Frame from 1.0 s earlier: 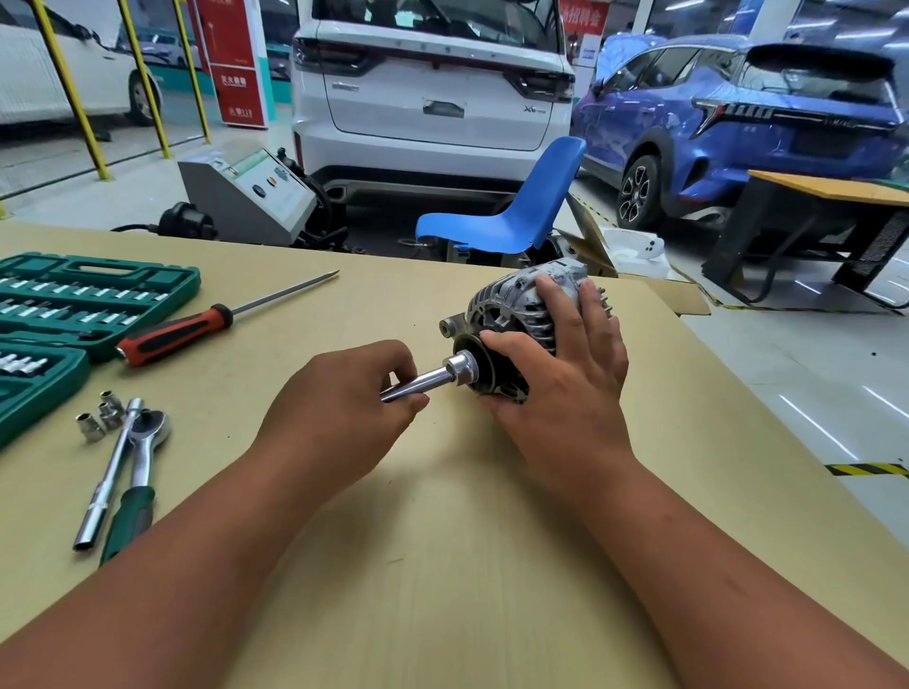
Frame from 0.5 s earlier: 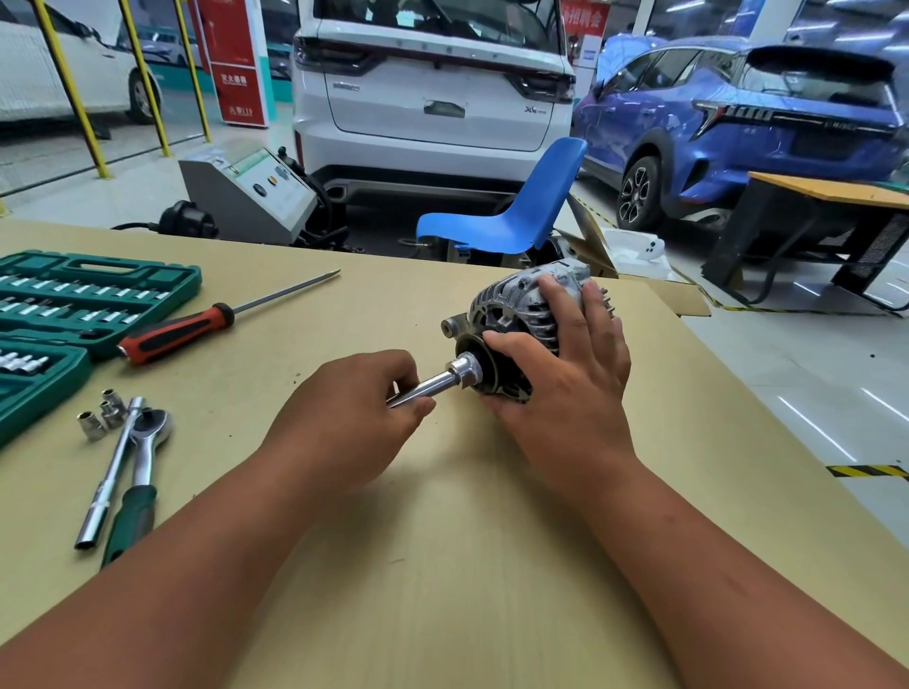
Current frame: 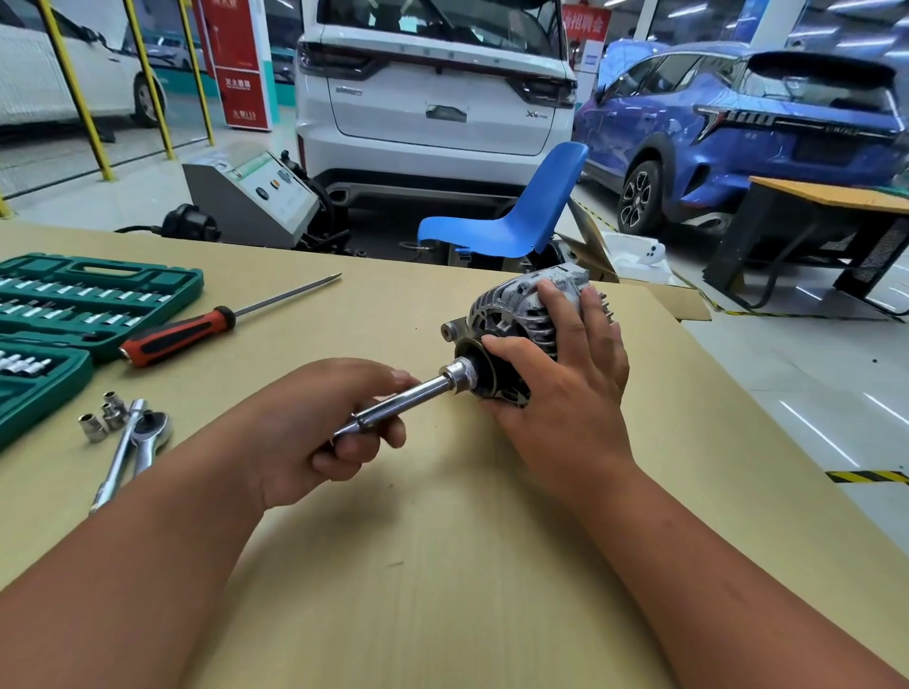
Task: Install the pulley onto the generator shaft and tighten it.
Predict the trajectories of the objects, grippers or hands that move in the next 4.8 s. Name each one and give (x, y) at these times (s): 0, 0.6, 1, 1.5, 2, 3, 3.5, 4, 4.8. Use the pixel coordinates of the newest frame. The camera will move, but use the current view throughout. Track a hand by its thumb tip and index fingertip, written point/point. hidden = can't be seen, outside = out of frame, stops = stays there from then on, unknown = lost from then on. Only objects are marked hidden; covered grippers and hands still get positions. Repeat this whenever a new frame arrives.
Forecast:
chrome socket with extension bar: (412, 396) (422, 398) (426, 394) (429, 399) (441, 390) (428, 387) (420, 390) (430, 381) (425, 387)
left hand: (400, 381)/(420, 398) (409, 384)/(429, 410) (429, 406)/(417, 406) (423, 393)/(436, 420) (422, 386)/(429, 417) (414, 403)/(420, 375) (387, 374)/(418, 378) (402, 382)/(392, 403) (417, 395)/(412, 392)

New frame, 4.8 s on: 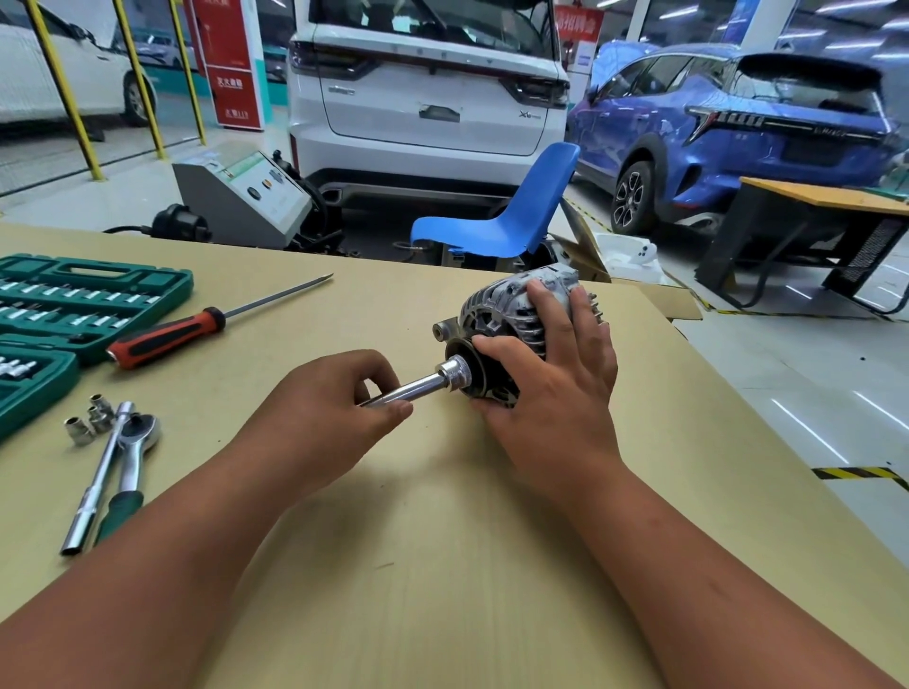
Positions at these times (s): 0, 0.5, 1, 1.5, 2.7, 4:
chrome socket with extension bar: (416, 388) (415, 391) (416, 385) (429, 386) (337, 382) (354, 390)
silver alternator with black pulley: (517, 325) (516, 325) (516, 326) (517, 325) (523, 342) (543, 324)
left hand: (408, 396)/(402, 393) (412, 397)/(397, 402) (401, 391)/(379, 402) (408, 386)/(386, 424) (319, 387)/(299, 398) (341, 400)/(327, 418)
right hand: (470, 393)/(478, 346) (471, 395)/(479, 346) (470, 394)/(481, 346) (468, 391)/(482, 345) (505, 390)/(545, 284) (567, 375)/(597, 271)

